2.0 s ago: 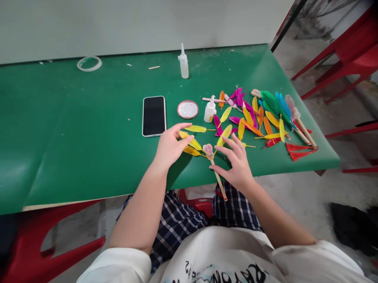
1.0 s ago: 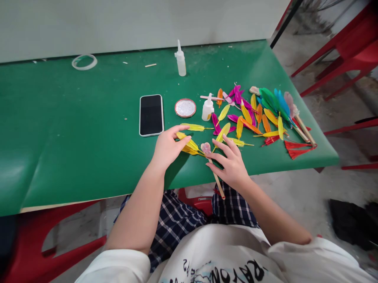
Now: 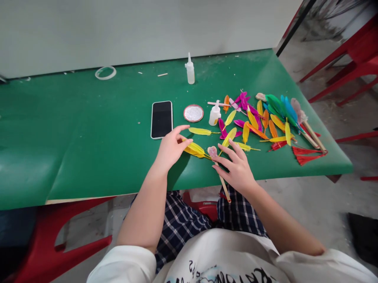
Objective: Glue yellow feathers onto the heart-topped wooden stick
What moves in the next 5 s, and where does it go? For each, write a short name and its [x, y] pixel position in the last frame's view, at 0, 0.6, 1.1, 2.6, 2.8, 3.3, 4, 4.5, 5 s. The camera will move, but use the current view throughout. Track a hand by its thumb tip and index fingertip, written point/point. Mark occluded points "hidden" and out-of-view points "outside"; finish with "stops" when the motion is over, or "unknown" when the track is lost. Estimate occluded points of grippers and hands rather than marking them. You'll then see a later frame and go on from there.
left hand: [192, 140]/[191, 127] [196, 142]/[190, 129] [198, 146]/[193, 129] [200, 146]/[196, 131] [199, 146]/[196, 131] [200, 146]/[196, 130] [200, 146]/[198, 130] [198, 142]/[195, 127] [192, 137]/[190, 128]

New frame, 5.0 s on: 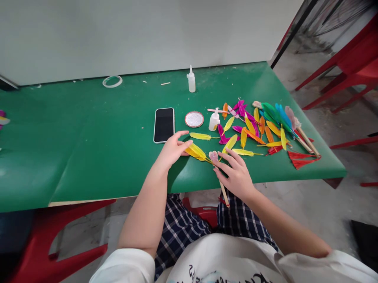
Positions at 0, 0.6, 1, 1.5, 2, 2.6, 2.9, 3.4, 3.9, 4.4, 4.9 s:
left hand: [193, 141]/[190, 133] [195, 150]/[193, 137] [196, 149]/[193, 136] [197, 148]/[195, 136] [196, 149]/[195, 138] [196, 149]/[196, 138] [196, 149]/[196, 137] [197, 149]/[195, 137] [195, 149]/[192, 138] stops
right hand: [218, 170]/[213, 162] [218, 169]/[212, 162] [217, 168]/[213, 164] [216, 167]/[213, 164] [214, 172]/[211, 165] [214, 170]/[210, 164] [215, 169]/[210, 165] [215, 168]/[210, 164] [226, 163]/[218, 156] [280, 134]/[279, 128] [274, 134]/[277, 119]

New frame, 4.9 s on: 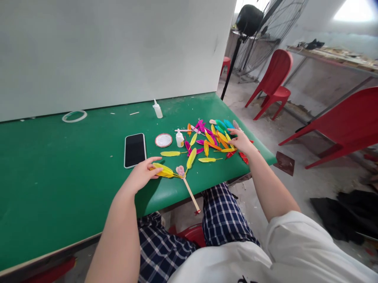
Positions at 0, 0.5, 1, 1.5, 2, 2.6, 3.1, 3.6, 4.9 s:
light yellow feather: [163, 168] [163, 168] [160, 169] [158, 170] [157, 169] [156, 169] [154, 163] stops
golden yellow feather: [206, 149] [206, 149] [206, 149] [206, 149] [206, 149] [206, 149] [206, 149] [207, 147] [204, 141]
golden yellow feather: [210, 138] [210, 138] [210, 138] [210, 138] [210, 138] [213, 121] [212, 133] [213, 145] [196, 145]
left hand: [165, 168]/[163, 159] [165, 168]/[163, 159] [164, 166]/[163, 158] [164, 165]/[163, 157] [164, 165]/[163, 158] [164, 165]/[162, 157] [149, 156]/[147, 152] [150, 152]/[146, 144] [172, 154]/[173, 153]
right hand: [228, 142]/[227, 130] [227, 131]/[226, 131] [198, 133]/[201, 129] [199, 135]/[198, 126] [211, 133]/[210, 123] [213, 119]/[214, 119] [213, 131]/[214, 129] [205, 146]/[204, 139] [206, 132]/[204, 131]

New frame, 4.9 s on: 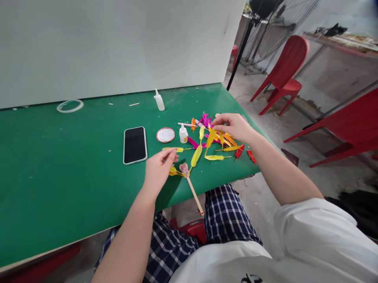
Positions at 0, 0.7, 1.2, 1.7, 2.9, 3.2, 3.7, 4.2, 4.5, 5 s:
golden yellow feather: [211, 138] [195, 145] [189, 143] [187, 142] [201, 147] [201, 147] [218, 144] [239, 129] [227, 138] [231, 130]
golden yellow feather: [232, 149] [232, 149] [232, 149] [230, 149] [213, 143] [212, 142] [224, 140] [239, 132] [225, 133] [225, 133]
left hand: [175, 152]/[177, 150] [194, 161]/[194, 161] [189, 159]/[187, 161] [188, 158]/[186, 160] [197, 163]/[196, 160] [197, 163]/[197, 159] [198, 166]/[199, 165] [195, 164]/[194, 170] [193, 163]/[192, 168] [187, 161]/[188, 166]
right hand: [214, 128]/[212, 126] [197, 134]/[195, 133] [211, 126]/[211, 128] [234, 148]/[234, 146] [212, 147]/[216, 147] [206, 146]/[207, 146] [219, 141]/[220, 144] [233, 127]/[232, 130] [223, 143]/[227, 143] [230, 130]/[230, 133]

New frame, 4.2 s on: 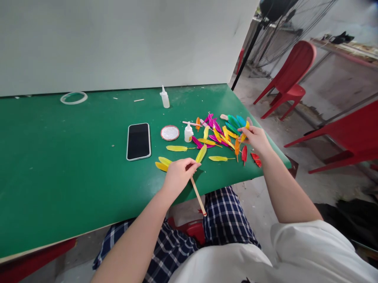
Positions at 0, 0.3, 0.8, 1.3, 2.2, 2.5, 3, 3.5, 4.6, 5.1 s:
golden yellow feather: [245, 131] [232, 139] [237, 131] [205, 143] [199, 155] stops
golden yellow feather: [244, 134] [229, 134] stops
left hand: [200, 164]/[198, 170] [197, 163]/[197, 168] [191, 160]/[192, 166] [194, 183]/[195, 185] [192, 183]/[190, 183] [192, 183]/[190, 182] [192, 184]/[191, 183] [192, 183]/[190, 183] [191, 182]/[190, 176] [193, 183]/[190, 177]
right hand: [239, 129]/[237, 132] [228, 144]/[231, 144] [236, 131]/[235, 135] [205, 138]/[200, 140] [194, 157]/[202, 160] [194, 157]/[202, 160] [193, 156]/[202, 159] [192, 157]/[202, 160] [200, 144]/[198, 144] [197, 146]/[196, 147]

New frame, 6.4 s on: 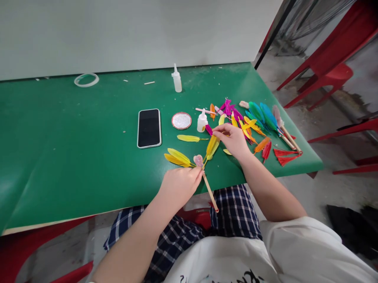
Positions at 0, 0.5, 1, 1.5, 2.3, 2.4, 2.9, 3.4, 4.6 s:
right hand: [214, 132]/[213, 132] [212, 135]/[210, 134] [211, 137]/[209, 136] [210, 137]/[209, 136] [209, 138]/[207, 134] [208, 139]/[206, 132] [206, 148]/[205, 127] [205, 149]/[202, 134] [204, 149]/[203, 144]

